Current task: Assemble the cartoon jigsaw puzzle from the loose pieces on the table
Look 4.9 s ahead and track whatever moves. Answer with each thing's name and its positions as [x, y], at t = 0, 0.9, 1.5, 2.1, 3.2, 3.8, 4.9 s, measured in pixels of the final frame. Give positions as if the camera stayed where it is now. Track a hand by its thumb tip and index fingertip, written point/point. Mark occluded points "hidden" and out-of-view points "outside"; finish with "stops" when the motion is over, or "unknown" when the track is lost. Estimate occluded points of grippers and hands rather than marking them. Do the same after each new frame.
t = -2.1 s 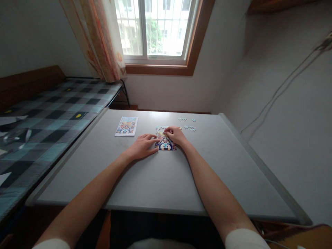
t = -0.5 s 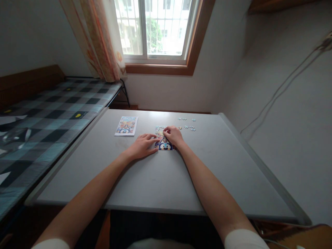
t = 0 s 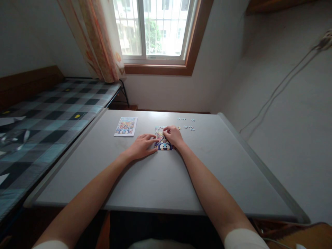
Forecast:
right hand: [164, 132]/[163, 132] [166, 132]/[164, 132] [166, 133]/[162, 133] [168, 130]/[164, 130] [167, 130]/[163, 132] [167, 131]/[162, 132] [182, 120]/[177, 120]

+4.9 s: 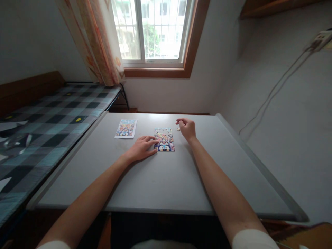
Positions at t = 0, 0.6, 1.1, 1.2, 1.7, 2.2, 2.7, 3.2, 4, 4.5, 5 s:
right hand: [181, 122]/[176, 121] [187, 131]/[182, 131] [183, 133]/[180, 134] [183, 133]/[179, 135] [183, 134]/[179, 135] [182, 134]/[179, 135] [183, 134]/[179, 134] [182, 134]/[179, 135] [203, 126]/[199, 122] [187, 130]/[183, 127] [179, 134]/[178, 130]

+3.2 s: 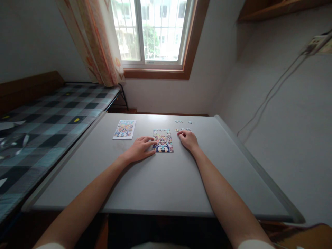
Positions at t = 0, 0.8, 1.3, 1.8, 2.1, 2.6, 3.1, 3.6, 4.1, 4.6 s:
yellow-orange jigsaw piece: [177, 131] [177, 131] [177, 131] [177, 131] [176, 132] [177, 133] [177, 134] [176, 134] [168, 129] [165, 134]
right hand: [180, 135]/[177, 135] [201, 127]/[197, 123] [185, 131]/[181, 128] [178, 134]/[176, 131] [177, 134]/[177, 131] [177, 134]/[177, 134] [177, 134]/[177, 134] [177, 135]/[177, 134] [169, 130]/[168, 128] [166, 134]/[164, 134]

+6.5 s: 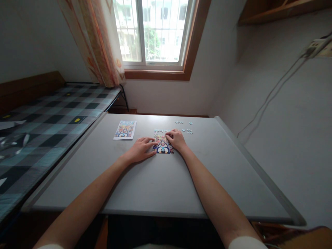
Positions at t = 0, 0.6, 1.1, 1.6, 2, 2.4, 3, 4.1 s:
right hand: [167, 135]/[165, 135] [167, 136]/[166, 137] [167, 136]/[166, 136] [171, 134]/[168, 134] [167, 136]/[167, 137] [169, 134]/[167, 135] [159, 140]/[159, 139] [161, 138]/[160, 139]

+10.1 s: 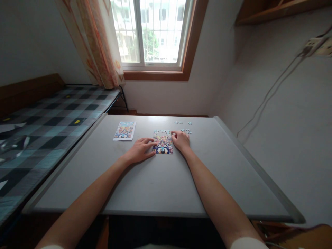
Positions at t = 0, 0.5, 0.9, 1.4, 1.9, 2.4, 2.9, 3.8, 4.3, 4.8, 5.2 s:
right hand: [173, 135]/[171, 133] [173, 135]/[170, 134] [173, 136]/[170, 134] [173, 135]/[170, 134] [195, 127]/[194, 126] [193, 132]/[193, 130] [194, 129]/[193, 131] [193, 126]/[192, 127] stops

